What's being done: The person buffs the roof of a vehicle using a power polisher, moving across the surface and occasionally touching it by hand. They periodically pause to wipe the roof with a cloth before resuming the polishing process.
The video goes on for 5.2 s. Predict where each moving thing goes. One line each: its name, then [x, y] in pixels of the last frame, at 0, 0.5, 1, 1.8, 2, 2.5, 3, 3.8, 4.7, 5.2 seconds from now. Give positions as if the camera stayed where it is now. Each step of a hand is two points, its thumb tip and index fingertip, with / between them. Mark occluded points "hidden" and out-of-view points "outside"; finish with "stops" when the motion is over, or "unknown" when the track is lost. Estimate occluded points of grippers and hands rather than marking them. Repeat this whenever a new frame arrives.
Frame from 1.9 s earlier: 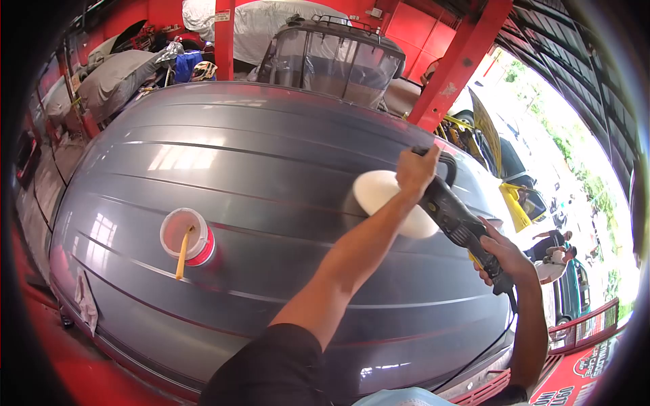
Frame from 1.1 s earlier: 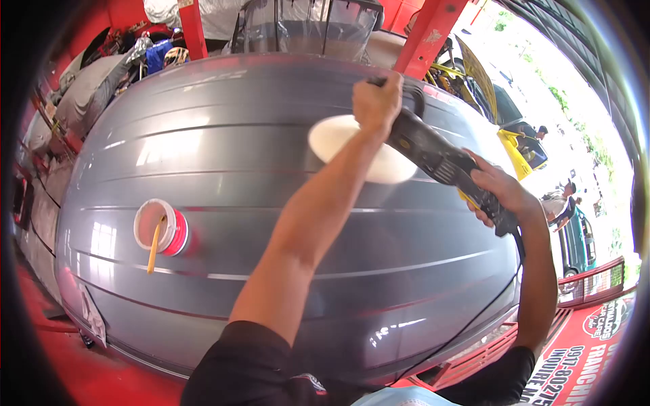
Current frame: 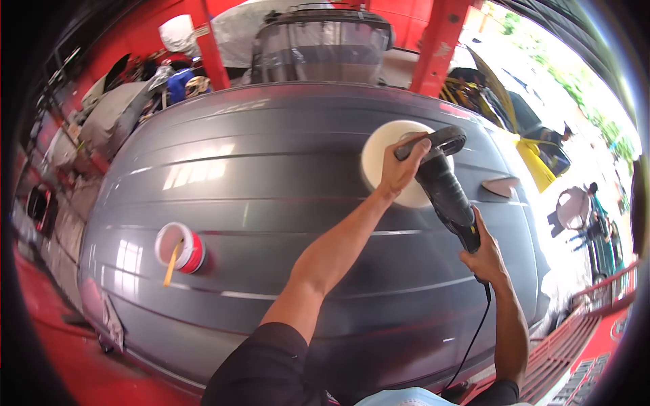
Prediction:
power polisher with white pad: [439, 183] [324, 175] [437, 219] [510, 250] [482, 264] [293, 292] [436, 316] [496, 273] [427, 248] [515, 279]
left hand: [428, 140]/[429, 135] [283, 137]/[287, 133] [427, 147]/[419, 150] [519, 193]/[516, 197] [482, 198]/[477, 196] [228, 231]/[235, 215] [416, 224]/[418, 214] [519, 232]/[517, 233] [406, 179]/[408, 172] [532, 226]/[525, 236]
right hand: [466, 246]/[477, 201] [367, 252]/[376, 201] [441, 291]/[455, 256] [504, 303]/[517, 284] [469, 330]/[496, 299] [336, 376]/[357, 327] [457, 392]/[479, 339] [496, 335]/[516, 308] [427, 329]/[452, 289] [501, 336]/[521, 313]

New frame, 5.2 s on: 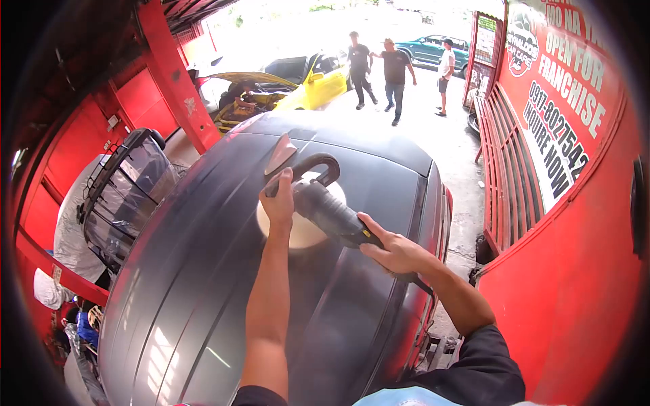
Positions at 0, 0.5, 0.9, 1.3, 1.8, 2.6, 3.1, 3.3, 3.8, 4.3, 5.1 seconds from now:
power polisher with white pad: [320, 208] [299, 331] [274, 403] [328, 338] [419, 274] outside [409, 297] [402, 272] [340, 354] [276, 374] [286, 308]
left hand: [286, 168]/[292, 177] [239, 323]/[243, 312] outside/[233, 405] [274, 323]/[269, 311] [392, 233]/[390, 227] outside/[303, 401] [401, 258]/[394, 248] [393, 231]/[386, 223] [309, 357]/[300, 345] [227, 364]/[228, 353] outside
right hand: [365, 247]/[365, 211] [378, 367]/[360, 326] outside/[326, 390] [398, 375]/[384, 336] [484, 309]/[467, 259] [452, 398]/[420, 362] [446, 338]/[447, 295] [437, 320]/[440, 274] [408, 385]/[396, 335] [351, 399]/[329, 379] [340, 327]/[334, 338]

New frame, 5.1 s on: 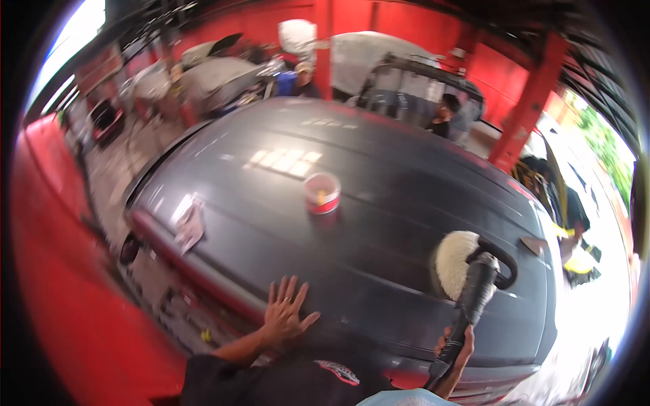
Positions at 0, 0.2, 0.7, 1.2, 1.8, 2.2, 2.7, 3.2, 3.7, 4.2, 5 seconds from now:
power polisher with white pad: [477, 284] [479, 280] [465, 283] [465, 294] [466, 291] stops
left hand: [317, 313]/[305, 282] [315, 312]/[302, 281] [313, 312]/[302, 282] [309, 310]/[298, 283] [303, 306]/[297, 288] [231, 253]/[222, 243] [204, 227]/[176, 223] [287, 295]/[276, 277] [284, 293]/[279, 279] [285, 294]/[283, 282] [285, 291]/[280, 277]
right hand: [468, 325]/[453, 323] [481, 319]/[460, 318] [470, 304]/[444, 291] [461, 323]/[443, 289] [462, 321]/[446, 288] [464, 319]/[451, 289] [460, 312]/[450, 284] [460, 307]/[449, 280] [461, 313]/[447, 285] [463, 315]/[429, 300] [466, 314]/[442, 299]

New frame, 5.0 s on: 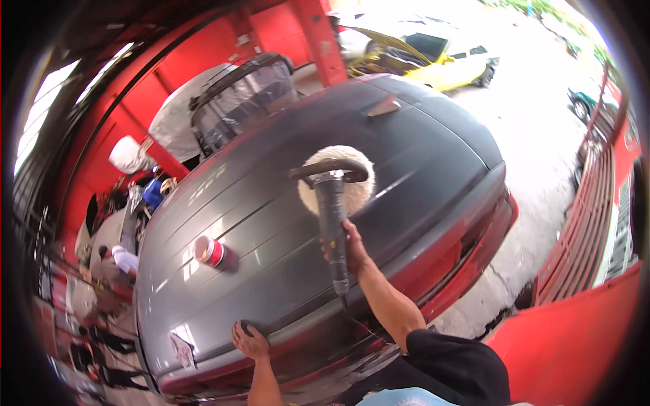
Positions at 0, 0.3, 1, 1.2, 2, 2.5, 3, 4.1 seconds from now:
power polisher with white pad: [331, 201] [339, 193] [353, 201] [366, 246] [364, 244] [347, 262] [310, 290] [326, 292]
left hand: [247, 325]/[236, 321] [247, 323]/[236, 319] [325, 158]/[325, 165] [351, 215]/[339, 225] [352, 223]/[343, 230] [329, 236]/[324, 239] [293, 268]/[289, 271] [313, 277]/[306, 278]
right hand: [348, 217]/[324, 227] [353, 234]/[359, 226] [368, 245]/[370, 236] [388, 294]/[392, 272] [382, 306]/[386, 282] [373, 315]/[375, 293] [334, 341]/[336, 318] [348, 342]/[348, 320]

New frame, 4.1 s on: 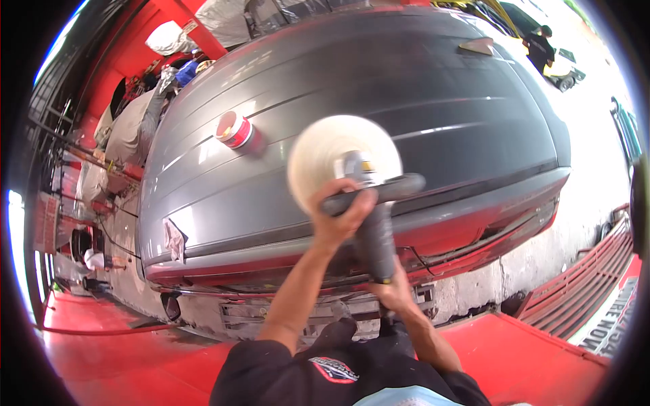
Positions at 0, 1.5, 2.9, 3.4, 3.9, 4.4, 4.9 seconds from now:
power polisher with white pad: [370, 215] [385, 217] [352, 195] [517, 169] [365, 147] [376, 136] [506, 120]
left hand: [367, 191]/[358, 190] [402, 203]/[395, 197] [315, 167]/[313, 169] [533, 127]/[522, 125] [329, 114]/[322, 110] [317, 84]/[314, 80] [499, 70]/[495, 77]
right hand: [368, 282]/[377, 255] [347, 281]/[362, 262] [388, 259]/[407, 225] [523, 214]/[516, 223] [397, 206]/[413, 178] [415, 200]/[420, 169] [512, 189]/[526, 152]

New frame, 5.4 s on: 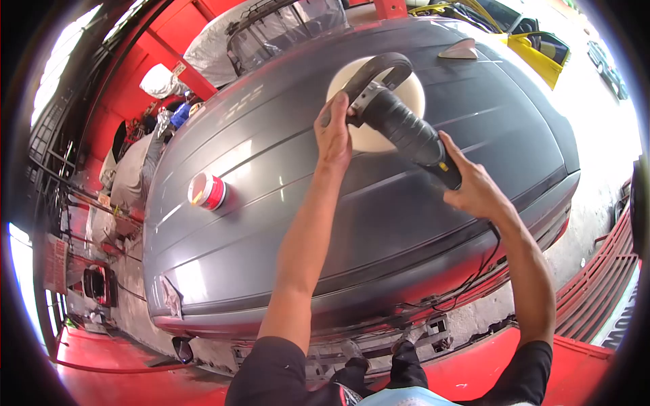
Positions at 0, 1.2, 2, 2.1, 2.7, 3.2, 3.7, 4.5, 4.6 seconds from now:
power polisher with white pad: [394, 117] [429, 113] [507, 120] [495, 121] [311, 129] [295, 133] [457, 93] [485, 203] [446, 234]
left hand: [339, 91]/[350, 94] [372, 73]/[382, 75] [497, 55]/[493, 65] [480, 53]/[478, 63] [271, 85]/[273, 84] [251, 91]/[254, 98] [429, 35]/[427, 45] [486, 145]/[480, 152] [439, 178]/[436, 182]
right hand: [451, 191]/[446, 128] [464, 196]/[471, 136] [530, 163]/[532, 149] [520, 160]/[522, 145] [339, 161]/[352, 137] [328, 164]/[336, 138] [486, 134]/[488, 121] [476, 291]/[504, 257] [439, 321]/[476, 283]

